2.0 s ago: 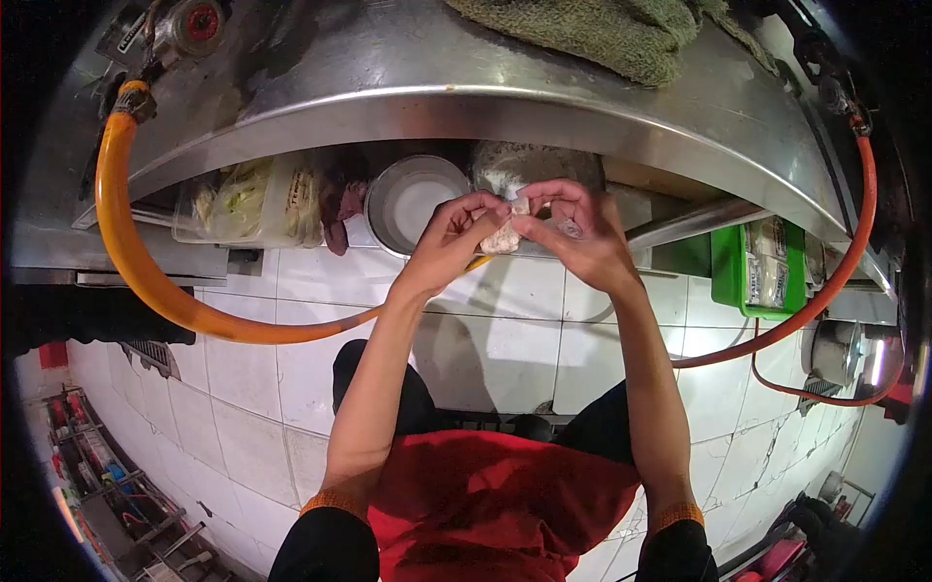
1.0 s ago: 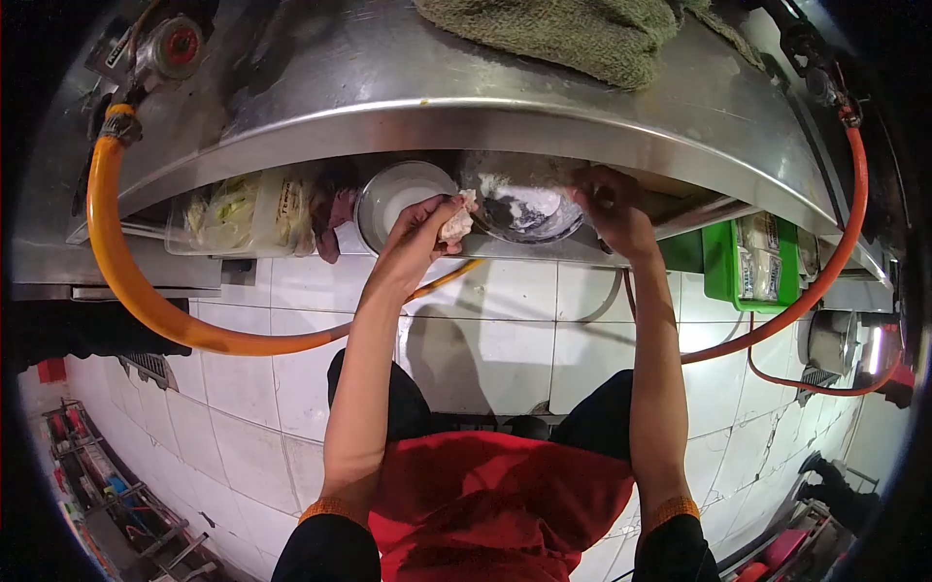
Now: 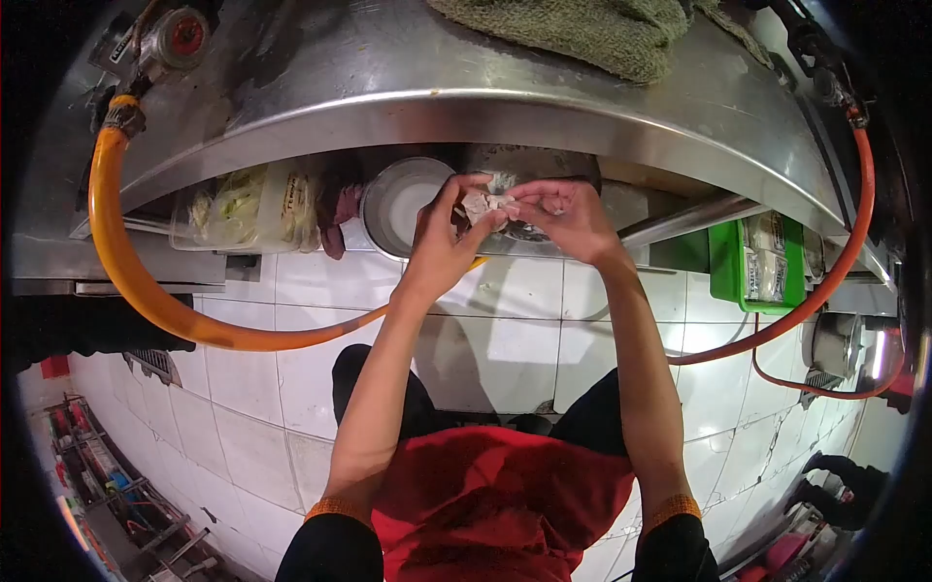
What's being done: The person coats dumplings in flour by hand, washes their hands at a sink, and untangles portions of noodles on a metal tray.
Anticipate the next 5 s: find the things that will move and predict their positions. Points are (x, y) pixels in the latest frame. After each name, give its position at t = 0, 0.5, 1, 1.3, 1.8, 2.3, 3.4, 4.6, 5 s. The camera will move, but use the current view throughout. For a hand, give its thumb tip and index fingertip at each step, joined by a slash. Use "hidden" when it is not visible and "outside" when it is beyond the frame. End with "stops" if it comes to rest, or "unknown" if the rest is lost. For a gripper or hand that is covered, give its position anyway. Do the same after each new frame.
pale piece of raw meat: (485, 208) (492, 204) (493, 202) (506, 214) (497, 202) (506, 205) (477, 227) (509, 224) (511, 217)
small clear plastic wrapper: hidden (556, 201) (558, 214) (565, 212) (577, 207) (571, 212) (561, 201) (566, 212) (571, 210)
left hand: (500, 208)/(491, 187) (499, 216)/(493, 189) (504, 212)/(487, 180) (508, 221)/(500, 192) (506, 204)/(507, 201) (509, 211)/(515, 211) (490, 233)/(484, 195) (500, 226)/(498, 211) (505, 220)/(497, 206)
right hand: (517, 209)/(512, 198) (521, 200)/(524, 191) (524, 209)/(522, 196) (533, 199)/(532, 186) (543, 200)/(538, 190) (526, 209)/(530, 193) (531, 183)/(526, 181) (533, 205)/(527, 197) (538, 208)/(536, 195)

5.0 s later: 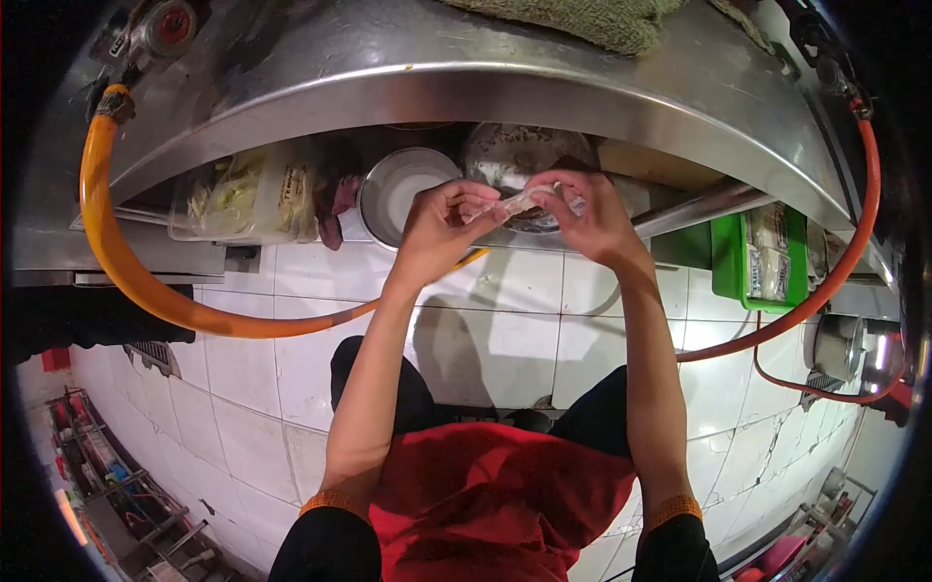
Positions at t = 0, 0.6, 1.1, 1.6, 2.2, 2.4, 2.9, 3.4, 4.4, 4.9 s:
pale piece of raw meat: (508, 207) (467, 207) (503, 203) (515, 215) (497, 209) (504, 217) (505, 204) (496, 188) (502, 182) (500, 170)
small clear plastic wrapper: (569, 201) (588, 210) (574, 194) (564, 209) (562, 208) (556, 215) (568, 206) (568, 202) (559, 233) (572, 230)
left hand: (501, 210)/(494, 196) (481, 207)/(476, 192) (514, 209)/(516, 194) (512, 207)/(518, 209) (502, 224)/(495, 165) (511, 228)/(497, 159) (496, 201)/(501, 205) (479, 178)/(490, 173) (483, 177)/(483, 170) (470, 168)/(474, 165)
right hand: (536, 197)/(534, 185) (577, 165)/(574, 159) (535, 189)/(541, 183) (528, 210)/(524, 192) (520, 211)/(521, 186) (514, 221)/(515, 201) (529, 203)/(529, 193) (525, 201)/(527, 192) (523, 174)/(525, 166) (541, 162)/(549, 156)

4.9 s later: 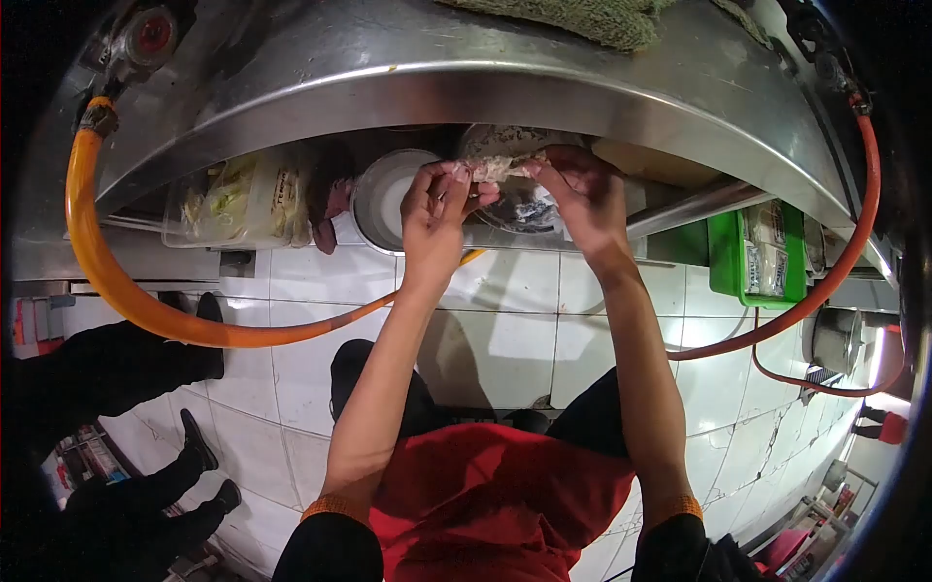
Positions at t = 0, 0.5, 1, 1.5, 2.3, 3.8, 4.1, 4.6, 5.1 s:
pale piece of raw meat: (492, 170) (490, 180) (471, 198) (462, 187) (438, 180) (502, 179) (504, 179) (492, 194) (528, 252)
small clear plastic wrapper: (566, 230) (556, 236) (583, 222) (594, 203) (605, 184) (553, 192) (558, 189) (557, 204) (571, 256)
left hand: (462, 169)/(466, 166) (478, 176)/(467, 163) (463, 179)/(454, 162) (474, 183)/(470, 160) (443, 185)/(432, 158) (498, 188)/(488, 176) (495, 184)/(483, 173) (489, 194)/(482, 184) (517, 241)/(514, 226)
right hand: (534, 161)/(542, 155) (519, 186)/(519, 173) (565, 165)/(565, 152) (546, 173)/(550, 174) (528, 183)/(520, 162) (520, 185)/(532, 170) (525, 176)/(539, 166) (511, 208)/(513, 193) (532, 252)/(539, 244)

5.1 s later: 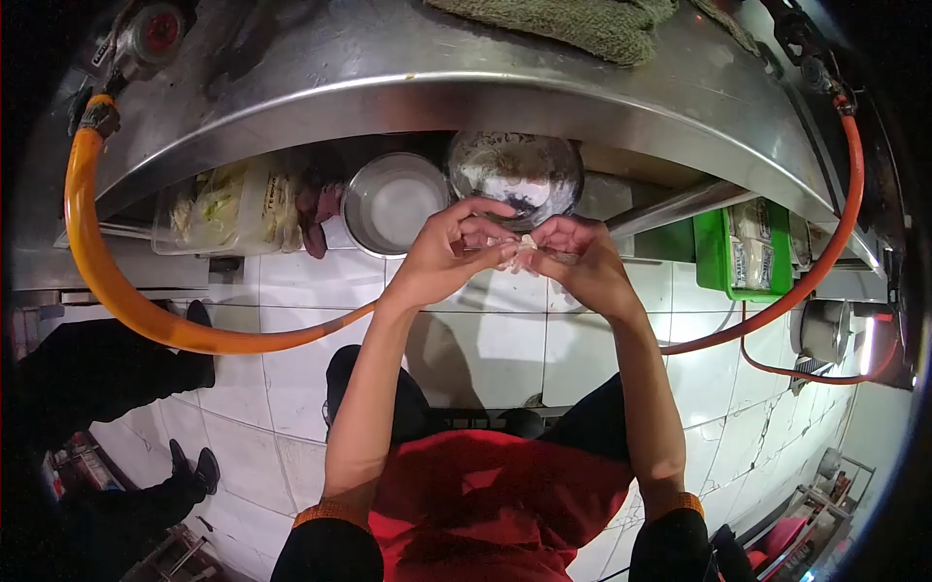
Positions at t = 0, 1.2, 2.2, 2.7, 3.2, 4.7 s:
pale piece of raw meat: (521, 253) (465, 195) (503, 207) (508, 208) (449, 189) (485, 199)
small clear plastic wrapper: (564, 256) (576, 233) (552, 228) (566, 211) (566, 221) (545, 215)
left hand: (511, 242)/(507, 228) (468, 181)/(465, 180) (490, 192)/(490, 186) (506, 199)/(505, 199) (443, 176)/(452, 181) (467, 186)/(487, 185)
right hand: (525, 253)/(532, 245) (563, 184)/(567, 182) (522, 220)/(521, 192) (545, 206)/(550, 181) (551, 173)/(548, 160) (504, 206)/(504, 189)

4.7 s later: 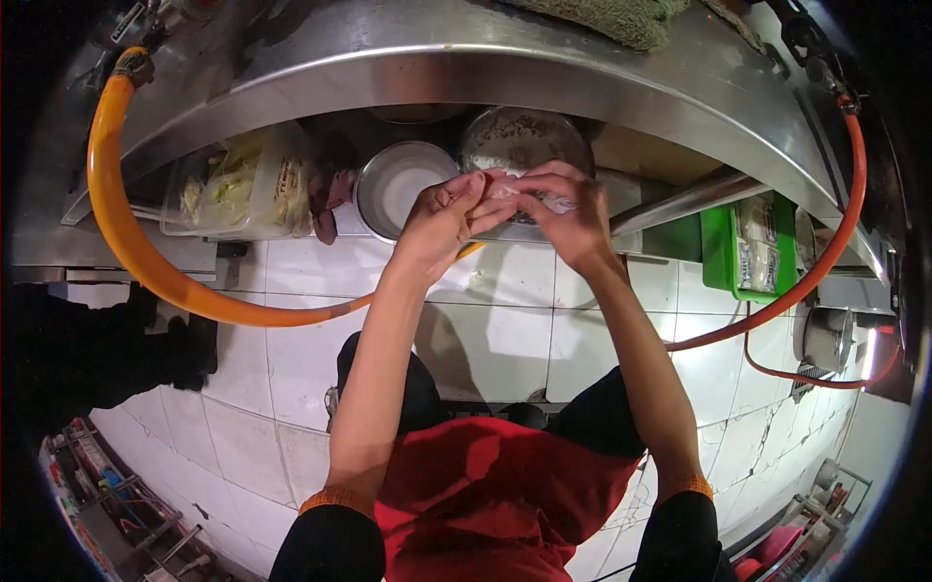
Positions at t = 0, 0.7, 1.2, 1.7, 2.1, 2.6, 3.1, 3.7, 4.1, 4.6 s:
pale piece of raw meat: (499, 186) (511, 176) (507, 166) hidden hidden hidden hidden hidden hidden hidden
metal bowl of flour: (526, 160) (526, 160) (526, 160) (526, 160) (526, 160) (526, 160) (526, 160) (526, 160) (530, 181) (530, 184)
small clear plastic wrapper: (558, 204) (561, 218) (616, 235) (554, 207) (494, 270) hidden hidden hidden hidden hidden
left hand: (483, 172)/(502, 173) (497, 183)/(493, 155) (503, 144)/(506, 128) (550, 236)/(543, 225) (508, 273)/(505, 269) (516, 333)/(515, 318) (524, 322)/(525, 321) (501, 267)/(504, 259) (492, 263)/(502, 251) (499, 261)/(505, 243)
right hand: (518, 194)/(518, 177) (534, 174)/(532, 175) (595, 165)/(586, 165) (580, 148)/(546, 155) (496, 181)/(514, 145) (507, 198)/(509, 183) (522, 205)/(519, 173) (518, 185)/(511, 169) (510, 218)/(492, 171) (551, 204)/(530, 175)

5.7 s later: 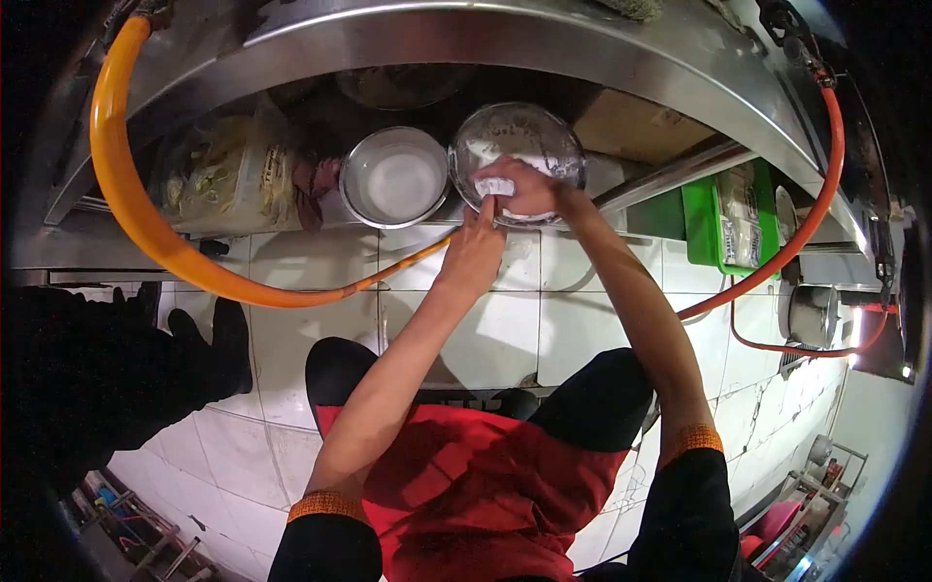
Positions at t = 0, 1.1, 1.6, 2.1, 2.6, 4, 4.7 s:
metal bowl of flour: (517, 163) (516, 163) (516, 163) (516, 163) (517, 162) (516, 161) (527, 182)
left hand: (485, 246)/(493, 232) (480, 238)/(482, 230) (479, 240)/(482, 233) (478, 239)/(482, 231) (477, 240)/(481, 230) (482, 237)/(480, 231) (474, 319)/(475, 294)
right hand: (496, 193)/(478, 173) (504, 211)/(494, 196) (511, 214)/(495, 187) (537, 163)/(515, 149) (520, 109)/(483, 121) (496, 185)/(487, 165) (562, 167)/(545, 158)

